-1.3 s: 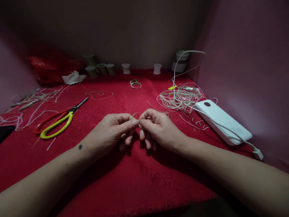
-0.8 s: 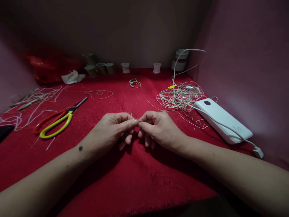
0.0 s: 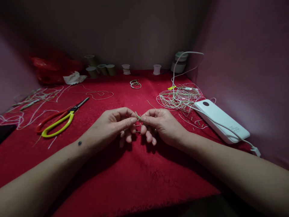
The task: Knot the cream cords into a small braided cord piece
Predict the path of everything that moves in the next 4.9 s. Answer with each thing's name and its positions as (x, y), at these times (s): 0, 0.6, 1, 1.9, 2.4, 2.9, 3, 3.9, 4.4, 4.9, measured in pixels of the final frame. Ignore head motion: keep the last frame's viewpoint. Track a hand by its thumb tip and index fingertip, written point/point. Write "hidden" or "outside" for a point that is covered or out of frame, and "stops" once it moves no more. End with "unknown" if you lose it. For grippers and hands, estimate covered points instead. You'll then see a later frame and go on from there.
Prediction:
left hand: (140, 120)/(138, 122) (141, 125)/(138, 131) (131, 123)/(129, 127) (144, 138)/(145, 141) (137, 122)/(132, 128) (134, 125)/(132, 131) (133, 125)/(131, 131) (136, 130)/(134, 135) (139, 128)/(136, 135) (140, 127)/(139, 135)
right hand: (139, 117)/(143, 123) (139, 118)/(143, 122) (141, 115)/(146, 122) (141, 116)/(145, 123) (140, 120)/(143, 125) (141, 118)/(144, 126) (141, 119)/(143, 126) (140, 123)/(140, 127) (141, 125)/(140, 128) (142, 127)/(139, 129)

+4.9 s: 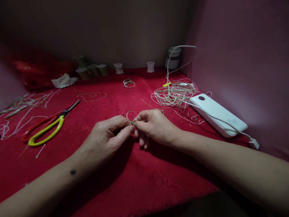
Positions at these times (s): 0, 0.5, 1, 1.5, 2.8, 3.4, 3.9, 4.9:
small braided cream and green cord piece: (132, 124) (133, 123) (132, 123) (131, 125) (129, 128) (129, 131) (129, 121) (135, 108)
left hand: (134, 128)/(133, 136) (131, 127)/(130, 133) (133, 126)/(132, 134) (132, 117)/(132, 118) (126, 117)/(127, 121) (129, 118)/(129, 121) (128, 118)/(125, 125) (129, 125)/(125, 131)
right hand: (137, 127)/(133, 130) (135, 127)/(133, 129) (135, 128)/(133, 130) (135, 129)/(133, 131) (129, 128)/(133, 134) (134, 134)/(133, 137) (132, 122)/(135, 126) (135, 109)/(140, 114)

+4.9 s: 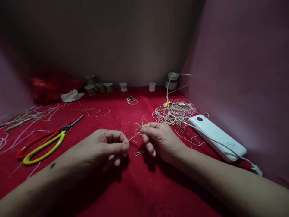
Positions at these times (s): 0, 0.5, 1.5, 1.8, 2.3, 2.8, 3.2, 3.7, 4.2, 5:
small braided cream and green cord piece: (140, 128) (138, 131) (135, 136) (135, 135) (140, 129) (138, 130) (136, 133) (136, 132) (135, 134) (135, 135)
left hand: (132, 145)/(128, 151) (130, 141)/(133, 140) (130, 142)/(133, 139) (130, 142)/(135, 139) (125, 133)/(126, 131) (133, 137)/(139, 143) (127, 136)/(127, 143) (134, 144)/(133, 152) (134, 150)/(133, 158) (131, 148)/(129, 156)
right hand: (140, 129)/(144, 134) (138, 131)/(141, 137) (137, 137)/(138, 139) (137, 136)/(139, 139) (140, 128)/(143, 135) (138, 130)/(141, 136) (137, 133)/(140, 139) (137, 132)/(141, 139) (136, 133)/(140, 140) (136, 135)/(140, 141)

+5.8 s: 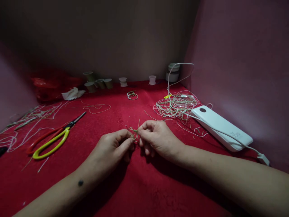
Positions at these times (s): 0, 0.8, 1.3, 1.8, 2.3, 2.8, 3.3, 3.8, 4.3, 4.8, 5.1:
small braided cream and green cord piece: (136, 131) (137, 135) (136, 134) (136, 134) (136, 135) (135, 132) (135, 136) (136, 136) (136, 137) (134, 141) (133, 142)
left hand: (136, 139)/(134, 148) (137, 139)/(137, 137) (134, 138)/(132, 133) (131, 137)/(129, 136) (134, 139)/(132, 138) (126, 126)/(123, 128) (134, 131)/(134, 133) (137, 133)/(136, 139) (139, 133)/(133, 142) (136, 135)/(133, 141) (136, 135)/(135, 140)
right hand: (137, 132)/(140, 137) (141, 137)/(139, 138) (140, 136)/(140, 139) (141, 136)/(139, 139) (141, 137)/(140, 140) (141, 136)/(141, 137) (139, 138)/(138, 141) (138, 140)/(139, 146) (138, 141)/(139, 146) (138, 142)/(136, 146) (137, 144)/(138, 146)

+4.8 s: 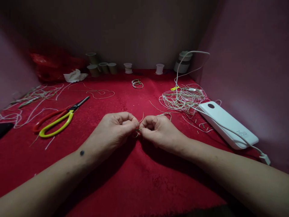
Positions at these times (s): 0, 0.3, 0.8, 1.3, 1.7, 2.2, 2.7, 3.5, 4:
small braided cream and green cord piece: (138, 130) (138, 130) (136, 130) (136, 129) (137, 129) (136, 132) (136, 134) (139, 124) (139, 124)
left hand: (141, 124)/(138, 129) (141, 124)/(140, 128) (138, 121)/(135, 125) (135, 120)/(133, 126) (131, 116)/(133, 114) (137, 124)/(140, 124) (137, 127)/(137, 130) (135, 123)/(136, 124) (140, 127)/(139, 133)
right hand: (142, 131)/(141, 134) (141, 132)/(142, 135) (141, 132)/(141, 133) (142, 130)/(141, 132) (142, 131)/(142, 133) (142, 133)/(141, 134) (141, 134)/(141, 136) (140, 126)/(144, 128) (140, 127)/(144, 128)

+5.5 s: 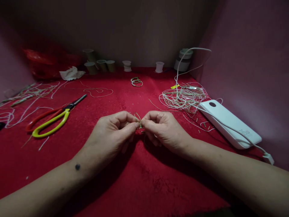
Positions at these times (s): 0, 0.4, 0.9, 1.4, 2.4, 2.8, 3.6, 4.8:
left hand: (142, 123)/(140, 128) (144, 123)/(140, 127) (144, 121)/(140, 128) (144, 125)/(141, 132) (143, 126)/(140, 132) (143, 127)/(140, 133) (142, 124)/(141, 135) (139, 122)/(138, 126)
right hand: (140, 125)/(146, 129) (143, 117)/(146, 123) (146, 115)/(148, 119) (138, 119)/(143, 124) (142, 119)/(146, 121) (142, 120)/(145, 122) (141, 117)/(146, 121) (137, 136)/(139, 141)

